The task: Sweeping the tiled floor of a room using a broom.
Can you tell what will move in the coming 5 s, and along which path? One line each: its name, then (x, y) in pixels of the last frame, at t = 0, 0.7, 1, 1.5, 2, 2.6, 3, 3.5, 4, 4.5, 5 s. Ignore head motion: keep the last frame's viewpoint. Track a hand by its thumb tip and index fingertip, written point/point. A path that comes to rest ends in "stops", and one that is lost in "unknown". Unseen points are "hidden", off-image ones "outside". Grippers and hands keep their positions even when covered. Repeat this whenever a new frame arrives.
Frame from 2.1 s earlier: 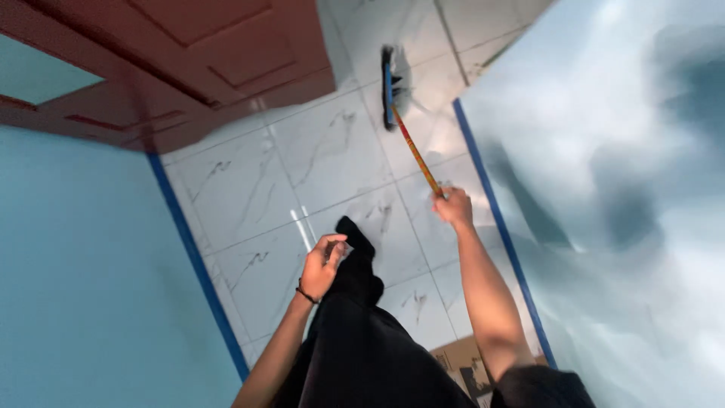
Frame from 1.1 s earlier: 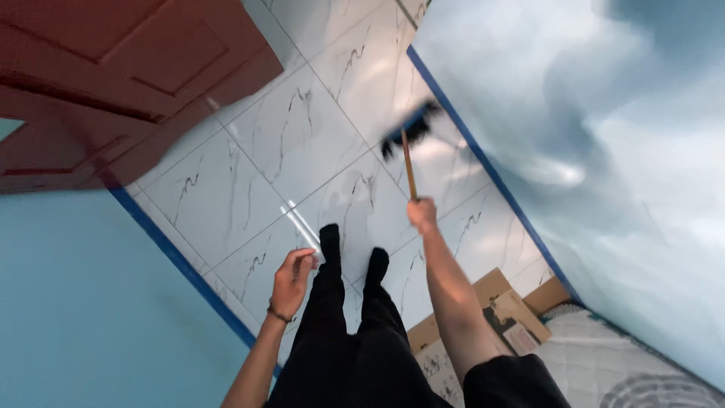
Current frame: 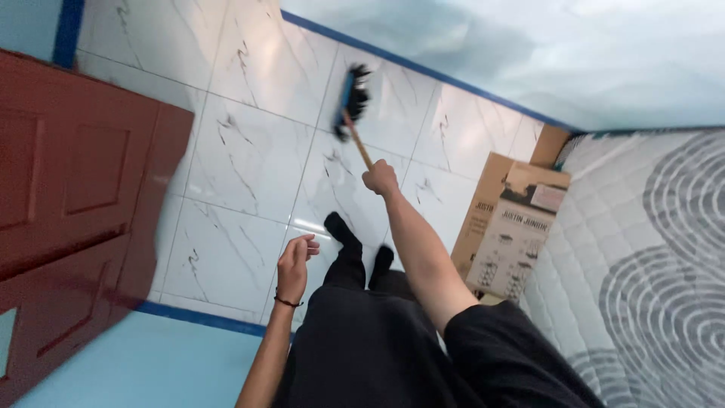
broom with blue head, black bristles and orange handle: (352, 129) (450, 150) (357, 118) (254, 42) (282, 163) outside outside (223, 85) outside outside outside
left hand: (301, 241)/(313, 237) (293, 224)/(302, 217) (273, 232)/(281, 225) (258, 200)/(265, 195) (237, 175)/(246, 169) (222, 116)/(230, 114) (218, 25)/(231, 28) (185, 16)/(197, 17) (158, 32)/(161, 37) outside outside
right hand: (372, 173)/(380, 172) (450, 188)/(460, 192) (369, 155)/(379, 153) (323, 106)/(329, 109) (343, 154)/(349, 154) (314, 15)/(322, 5) outside (296, 62)/(308, 65) outside outside outside

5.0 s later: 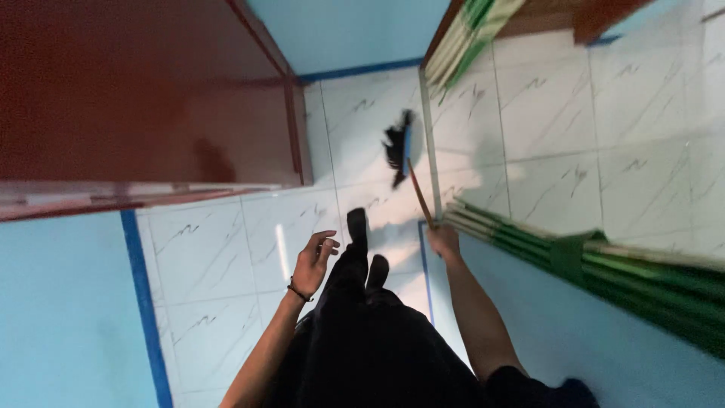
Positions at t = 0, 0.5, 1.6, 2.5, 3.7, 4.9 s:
broom with blue head, black bristles and orange handle: (410, 170) (326, 125) (417, 106) (425, 94) (361, 72) (361, 69)
left hand: (330, 241)/(333, 234) (337, 182)/(341, 175) (381, 103)/(382, 99) (371, 103)/(373, 98) (340, 128)/(341, 125) (362, 126)/(363, 125)
right hand: (428, 228)/(431, 241) (371, 190)/(376, 200) (457, 158)/(468, 164) (479, 155)/(489, 163) (422, 101)/(426, 102) (424, 92)/(433, 99)

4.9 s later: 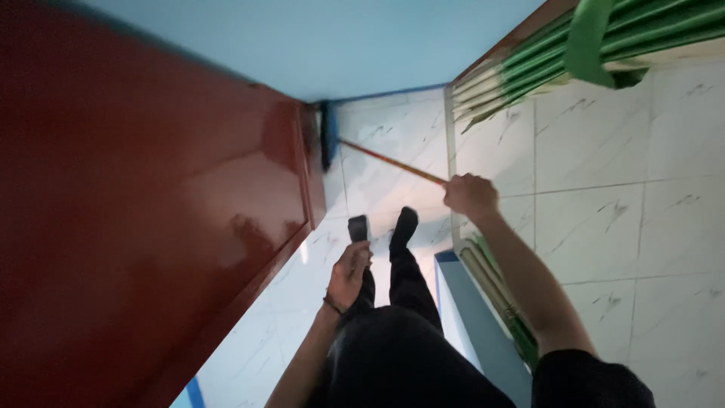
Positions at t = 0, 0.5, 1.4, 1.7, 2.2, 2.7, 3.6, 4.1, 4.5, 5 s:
broom with blue head, black bristles and orange handle: (370, 153) (377, 158) (405, 149) (412, 162) (393, 155) (360, 157) (401, 160) (415, 151) (448, 172) (379, 152)
left hand: (364, 254)/(367, 245) (361, 253)/(364, 243) (361, 253)/(364, 245) (373, 251)/(376, 243) (371, 250)/(374, 242) (370, 255)/(372, 248) (378, 257)/(379, 248) (387, 246)/(386, 237) (407, 259)/(407, 249) (395, 254)/(394, 245)
right hand: (440, 187)/(452, 192) (455, 209)/(469, 215) (454, 210)/(460, 211) (477, 263)/(483, 271) (431, 223)/(426, 220) (403, 230)/(402, 227) (462, 232)/(467, 231) (467, 215)/(471, 212) (511, 258)/(517, 266) (434, 212)/(440, 211)

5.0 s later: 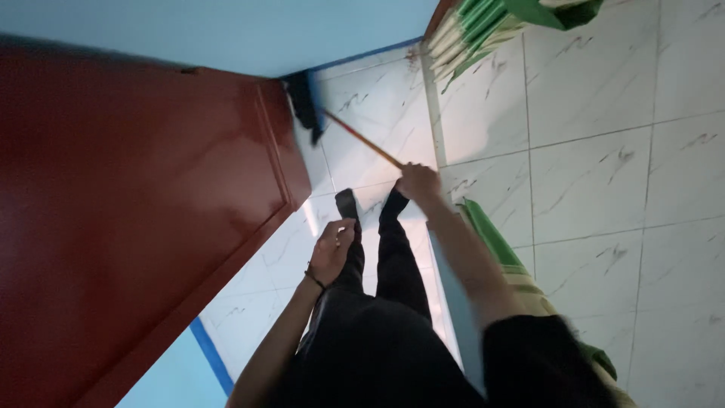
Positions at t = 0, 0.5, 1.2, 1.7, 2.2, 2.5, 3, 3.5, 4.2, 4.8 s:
broom with blue head, black bristles and orange handle: (338, 121) (344, 117) (484, 136) (447, 125) (485, 100) (504, 77) (625, 132) (518, 111) (585, 121) (593, 96)
left hand: (350, 232)/(351, 221) (348, 228)/(349, 217) (391, 231)/(391, 220) (400, 207)/(399, 197) (408, 183)/(408, 175) (430, 178)/(427, 171) (499, 178)/(496, 170) (518, 182)/(516, 175) (516, 179)/(511, 171) (494, 159)/(493, 152)
right hand: (404, 179)/(411, 177) (415, 162)/(422, 162) (549, 229)/(549, 235) (484, 217)/(489, 214) (505, 208)/(506, 205) (504, 174)/(502, 179) (634, 224)/(628, 229) (523, 207)/(515, 210) (574, 225)/(564, 233) (559, 172)/(550, 179)

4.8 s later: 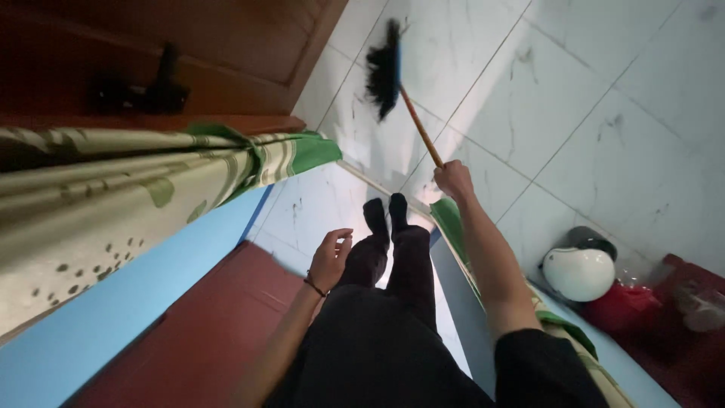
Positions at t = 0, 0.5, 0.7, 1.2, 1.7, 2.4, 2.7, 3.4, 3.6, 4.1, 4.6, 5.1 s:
broom with blue head, black bristles and orange handle: (407, 102) (345, 142) (397, 118) (533, 33) (413, 83) outside (385, 40) outside outside outside outside outside
left hand: (350, 240)/(350, 231) (357, 216)/(356, 206) (353, 202)/(351, 194) (437, 167)/(432, 158) (483, 121)/(480, 139) (461, 62)/(462, 58) (440, 6)/(440, 3) outside outside outside outside outside
right hand: (437, 168)/(442, 173) (400, 199)/(400, 198) (447, 172)/(445, 169) (567, 107)/(561, 106) (462, 142)/(459, 147) (504, 115)/(500, 120) (429, 106)/(430, 109) (571, 55)/(565, 63) (521, 86)/(517, 99) (558, 64)/(558, 71) (592, 47)/(586, 62) (596, 74)/(589, 72)

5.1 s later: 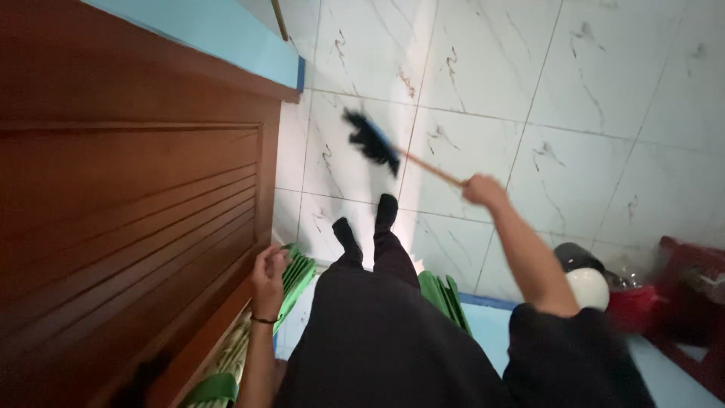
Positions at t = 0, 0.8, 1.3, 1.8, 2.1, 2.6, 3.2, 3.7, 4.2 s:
broom with blue head, black bristles and orange handle: (399, 152) (461, 153) (437, 250) (439, 169) (469, 185) (425, 227) (464, 236) (448, 247) (514, 260)
left hand: (279, 256)/(280, 247) (337, 169)/(340, 162) (341, 167)/(345, 163) (348, 163)/(353, 159) (363, 184)/(368, 180) (371, 192)/(375, 191) (390, 202)/(395, 199) (414, 223)/(407, 224) (456, 266)/(457, 259)
right hand: (465, 194)/(462, 188) (471, 278)/(472, 298) (390, 275)/(400, 282) (384, 204)/(388, 211) (402, 282)/(399, 276) (371, 254)/(376, 254) (386, 280)/(392, 279) (387, 259)/(390, 260) (435, 308)/(441, 301)

